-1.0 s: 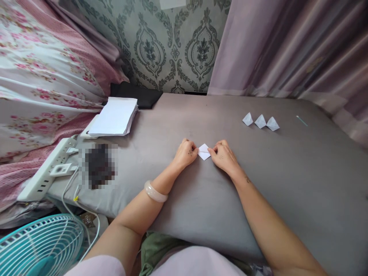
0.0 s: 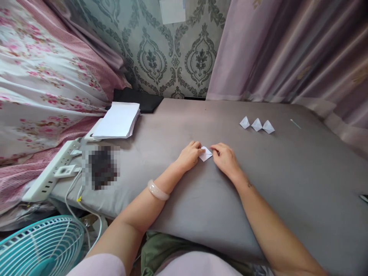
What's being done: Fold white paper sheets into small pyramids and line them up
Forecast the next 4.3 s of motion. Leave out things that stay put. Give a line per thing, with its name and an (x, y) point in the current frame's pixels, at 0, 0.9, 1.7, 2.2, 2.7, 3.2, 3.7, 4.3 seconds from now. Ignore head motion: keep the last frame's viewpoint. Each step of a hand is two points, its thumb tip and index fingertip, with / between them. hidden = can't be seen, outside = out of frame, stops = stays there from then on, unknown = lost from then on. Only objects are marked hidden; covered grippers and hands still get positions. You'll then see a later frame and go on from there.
small folded white paper: (206, 154) (203, 154) (202, 154) (201, 154) (203, 154) (209, 145) (212, 149) (211, 148)
left hand: (197, 153)/(206, 153) (196, 152)/(206, 151) (196, 150)/(196, 152) (197, 151)/(195, 152) (200, 152)/(198, 153) (205, 143)/(201, 138) (208, 151)/(207, 149) (211, 150)/(206, 149)
right hand: (217, 150)/(210, 148) (210, 159)/(203, 156) (210, 157)/(202, 153) (208, 157)/(202, 152) (208, 155)/(206, 154) (214, 143)/(210, 142) (213, 144)/(211, 147) (209, 146)/(208, 152)

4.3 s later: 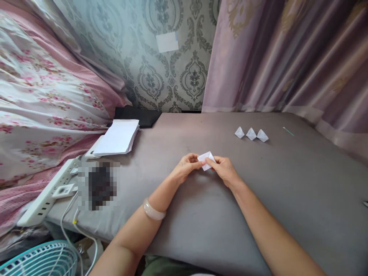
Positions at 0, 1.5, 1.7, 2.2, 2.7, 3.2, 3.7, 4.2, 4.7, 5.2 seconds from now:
left hand: (206, 162)/(202, 161) (198, 165)/(198, 167) (198, 164)/(197, 165) (196, 162)/(195, 163) (195, 162)/(195, 164) (195, 162)/(194, 164) (194, 162)/(201, 161) (193, 161)/(198, 160) (194, 162)/(193, 164) (195, 162)/(194, 163)
right hand: (204, 158)/(205, 164) (207, 166)/(204, 167) (207, 164)/(206, 168) (207, 163)/(208, 167) (206, 162)/(208, 167) (206, 162)/(209, 167) (211, 162)/(211, 161) (206, 169)/(198, 165) (208, 167)/(198, 164) (204, 168)/(197, 165)

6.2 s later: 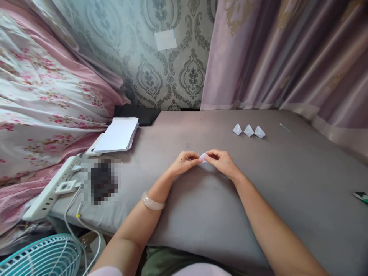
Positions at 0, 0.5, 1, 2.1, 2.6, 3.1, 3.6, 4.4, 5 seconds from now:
small folded white paper: (204, 158) (205, 156) (200, 150) (199, 148) (204, 149) (204, 159) (205, 167) (202, 151) (202, 155)
left hand: (203, 159)/(202, 160) (206, 156)/(202, 160) (199, 149)/(196, 154) (198, 150)/(197, 150) (202, 152)/(201, 152) (203, 154)/(204, 161) (203, 166)/(201, 168) (203, 156)/(199, 152) (202, 155)/(199, 150)
right hand: (204, 155)/(203, 156) (203, 153)/(206, 159) (199, 154)/(200, 160) (203, 157)/(200, 146) (204, 151)/(203, 152) (207, 159)/(203, 163) (208, 167)/(206, 172) (204, 155)/(205, 152) (203, 155)/(202, 153)

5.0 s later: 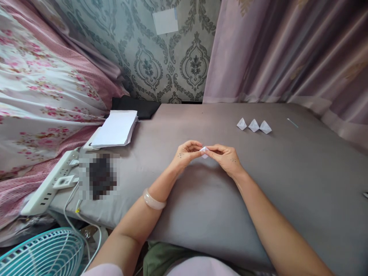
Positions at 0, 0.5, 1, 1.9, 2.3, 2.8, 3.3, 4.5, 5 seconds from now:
small folded white paper: (205, 152) (201, 155) (203, 154) (204, 157) stops
left hand: (205, 152)/(202, 147) (202, 150)/(199, 149) (203, 153)/(201, 151) (202, 156)/(203, 155) (202, 157)/(204, 156) (200, 155)/(202, 156) (202, 157)/(203, 159) (199, 158)/(201, 158) (199, 160)/(200, 162)
right hand: (206, 151)/(205, 149) (199, 157)/(201, 160) (201, 156)/(203, 158) (205, 159)/(204, 155) (205, 156)/(204, 156) (205, 156)/(205, 157) (206, 158)/(205, 160) (214, 166)/(203, 160) (212, 164)/(203, 159)

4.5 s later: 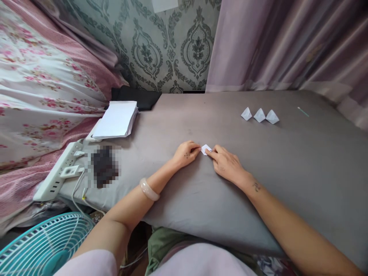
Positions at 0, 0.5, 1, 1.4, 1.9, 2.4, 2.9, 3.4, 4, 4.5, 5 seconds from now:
small folded white paper: (206, 150) (206, 150) (206, 150) (206, 153) (206, 156) (206, 164) (205, 154) (207, 147) stops
left hand: (200, 149)/(202, 150) (200, 152)/(201, 154) (203, 147)/(201, 150) (203, 151)/(202, 152) (204, 155)/(203, 156) (205, 162)/(203, 163) (206, 157)/(204, 157) (205, 148)/(205, 149) (203, 152)/(203, 154) (202, 149)/(203, 151) (203, 148)/(201, 151)
right hand: (215, 158)/(204, 152) (213, 156)/(204, 151) (206, 149)/(208, 146) (207, 152)/(206, 150) (208, 156)/(206, 153) (204, 163)/(207, 160) (205, 156)/(207, 156) (210, 148)/(208, 149) (208, 153)/(205, 153) (207, 150)/(205, 151) (206, 146)/(209, 151)

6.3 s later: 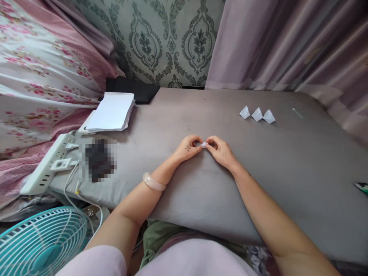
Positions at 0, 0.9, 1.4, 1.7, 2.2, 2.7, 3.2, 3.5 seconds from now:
left hand: (203, 147)/(203, 145) (205, 147)/(201, 149) (207, 145)/(201, 147) (206, 143)/(203, 145) (194, 148)/(202, 142) (206, 146)/(207, 145) (204, 145)/(204, 146) (197, 143)/(199, 143)
right hand: (205, 145)/(205, 144) (206, 142)/(205, 142) (206, 145)/(207, 150) (207, 142)/(209, 148) (206, 151)/(205, 144) (208, 147)/(205, 147) (209, 147)/(207, 149) (213, 148)/(213, 147)

